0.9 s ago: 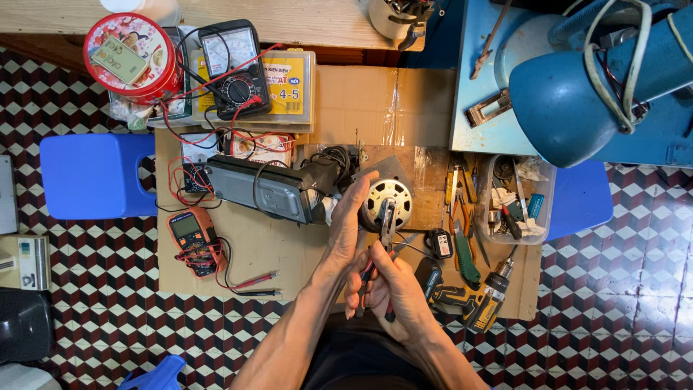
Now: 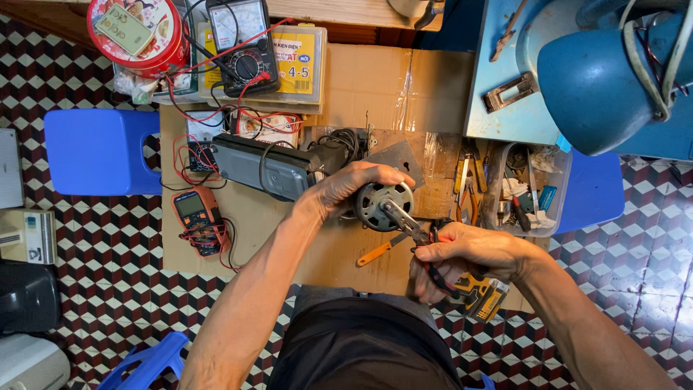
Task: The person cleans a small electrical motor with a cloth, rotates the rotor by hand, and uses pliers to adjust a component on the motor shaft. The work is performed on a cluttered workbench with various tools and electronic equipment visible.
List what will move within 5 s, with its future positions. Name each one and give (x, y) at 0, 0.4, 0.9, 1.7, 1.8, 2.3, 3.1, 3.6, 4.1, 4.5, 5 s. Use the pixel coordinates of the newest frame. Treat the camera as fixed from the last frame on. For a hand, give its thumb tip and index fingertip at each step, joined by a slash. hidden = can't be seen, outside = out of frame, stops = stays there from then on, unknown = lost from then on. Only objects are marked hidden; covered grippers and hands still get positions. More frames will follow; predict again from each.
small round metal electric motor: (384, 205) (387, 204) (392, 210) (390, 190) (390, 189) (392, 189) (383, 172) (386, 180) (397, 178) (398, 181) (396, 192)
red-handled long-nose pliers: (420, 238) (418, 239) (410, 251) (385, 236) (384, 238) (383, 236) (440, 236) (423, 244) (463, 230) (453, 216) (443, 192)
left hand: (393, 178)/(411, 183) (398, 177)/(416, 185) (403, 185)/(419, 188) (380, 164)/(396, 156) (378, 165)/(394, 154) (377, 165)/(389, 153) (359, 146)/(365, 144) (363, 160)/(370, 150) (390, 154)/(382, 150) (392, 165)/(380, 153) (383, 173)/(382, 160)
right hand: (422, 252)/(419, 276) (412, 256)/(424, 277) (402, 263)/(408, 289) (383, 235)/(370, 259) (382, 233)/(366, 258) (384, 230)/(364, 254) (429, 244)/(406, 247) (411, 253)/(397, 251) (445, 242)/(449, 234) (442, 235)/(449, 222) (418, 200)/(421, 201)

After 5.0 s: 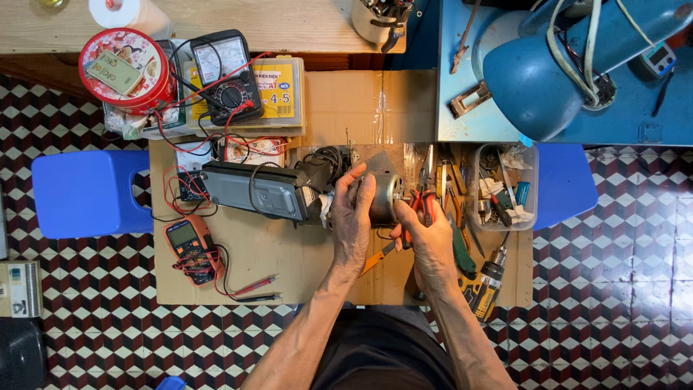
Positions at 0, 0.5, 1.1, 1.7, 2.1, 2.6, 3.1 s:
small round metal electric motor: (382, 199) (393, 202) (403, 201) (388, 236) (395, 240) (391, 229) (389, 236)
red-handled long-nose pliers: (426, 195) (432, 198) (439, 189) (421, 219) (462, 253) (416, 256) (423, 266)
left hand: (368, 183)/(367, 171) (368, 196)/(369, 172) (346, 201)/(365, 207) (366, 214)/(385, 209) (381, 225)/(394, 213) (385, 217)/(386, 200) (378, 219)/(385, 205)
right hand: (403, 204)/(407, 206) (414, 207)/(415, 204) (424, 207)/(422, 198) (396, 250)/(411, 224) (452, 269)/(445, 259) (415, 277)/(423, 251) (421, 285)/(431, 266)

